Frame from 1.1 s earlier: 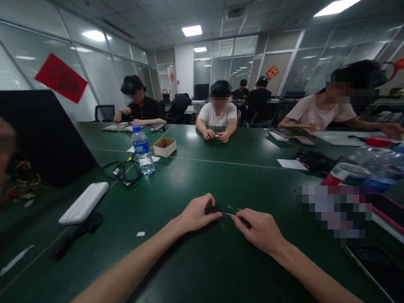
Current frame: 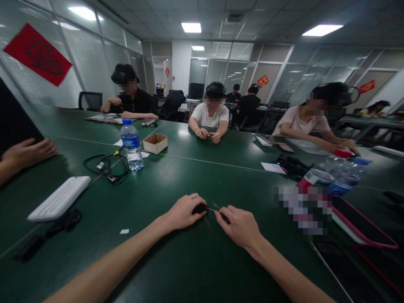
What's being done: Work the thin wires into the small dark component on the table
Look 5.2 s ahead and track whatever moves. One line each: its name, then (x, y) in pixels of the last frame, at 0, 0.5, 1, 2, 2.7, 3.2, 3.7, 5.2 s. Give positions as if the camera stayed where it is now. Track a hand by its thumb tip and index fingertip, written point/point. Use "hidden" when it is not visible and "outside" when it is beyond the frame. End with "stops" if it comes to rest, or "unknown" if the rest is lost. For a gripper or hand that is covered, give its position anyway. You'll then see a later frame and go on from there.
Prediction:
right hand: (218, 213)/(220, 216) (218, 213)/(221, 215) (219, 213)/(222, 215) (220, 213)/(222, 215) (219, 212)/(221, 215) (219, 214)/(222, 217) (215, 221)/(218, 223) (217, 214)/(221, 218)

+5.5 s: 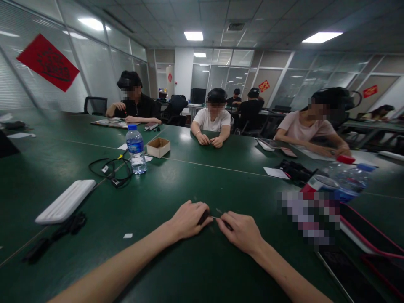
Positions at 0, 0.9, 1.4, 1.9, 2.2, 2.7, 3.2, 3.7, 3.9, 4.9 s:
thin screwdriver with dark handle: (219, 220) (217, 220) (217, 220) (218, 220) (217, 220) (216, 220) (215, 236) (216, 220) (216, 220) (210, 233)
right hand: (220, 221)/(223, 224) (218, 221)/(222, 223) (219, 223)/(224, 227) (218, 222)/(223, 224) (216, 222)/(222, 224) (217, 221)/(222, 224) (215, 235)/(220, 236) (217, 222)/(221, 225) (218, 222)/(220, 224) (212, 233)/(216, 234)

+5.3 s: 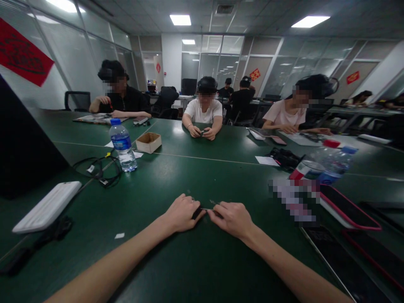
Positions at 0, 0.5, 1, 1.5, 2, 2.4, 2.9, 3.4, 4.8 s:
thin screwdriver with dark handle: (211, 210) (209, 211) (209, 213) (209, 213) (212, 200) (210, 203) (211, 211) stops
right hand: (211, 212)/(216, 213) (211, 212)/(216, 213) (209, 215)/(215, 217) (209, 216)/(216, 217) (217, 208)/(211, 200) (217, 211)/(210, 204) (212, 211)/(212, 214) (212, 212)/(214, 215) (211, 214)/(214, 218)

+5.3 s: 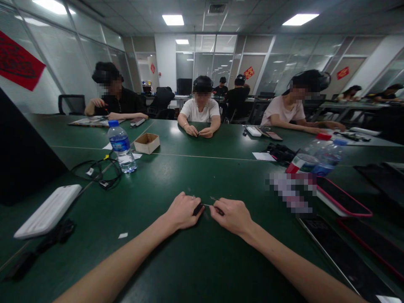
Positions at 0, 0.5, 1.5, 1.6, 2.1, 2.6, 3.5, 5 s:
thin screwdriver with dark handle: (213, 207) (212, 207) (212, 206) (211, 206) (212, 206) (212, 206) (209, 219) (212, 207)
right hand: (213, 207)/(217, 212) (212, 208)/(217, 212) (212, 208)/(217, 212) (211, 208)/(217, 212) (211, 208)/(217, 212) (211, 208)/(217, 211) (211, 216)/(215, 218) (212, 207)/(217, 212)

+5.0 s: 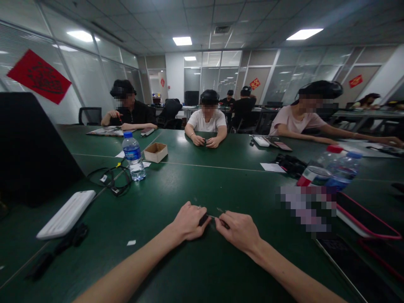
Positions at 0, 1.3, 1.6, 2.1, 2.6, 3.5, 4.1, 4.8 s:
thin screwdriver with dark handle: (218, 219) (218, 218) (219, 220) (214, 231) (220, 220) (220, 222) (217, 222) (217, 220)
right hand: (218, 219)/(224, 225) (219, 220)/(222, 224) (220, 221)/(223, 224) (215, 231)/(218, 233) (220, 221)/(224, 223) (222, 222)/(222, 223) (217, 223)/(221, 227) (218, 220)/(221, 223)

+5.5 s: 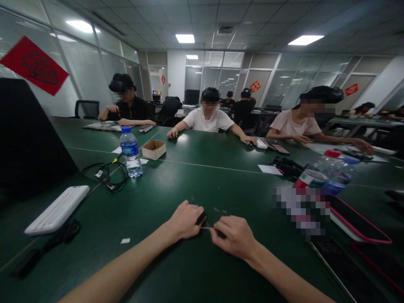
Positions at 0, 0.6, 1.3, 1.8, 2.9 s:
thin screwdriver with dark handle: (213, 229) (216, 218) stops

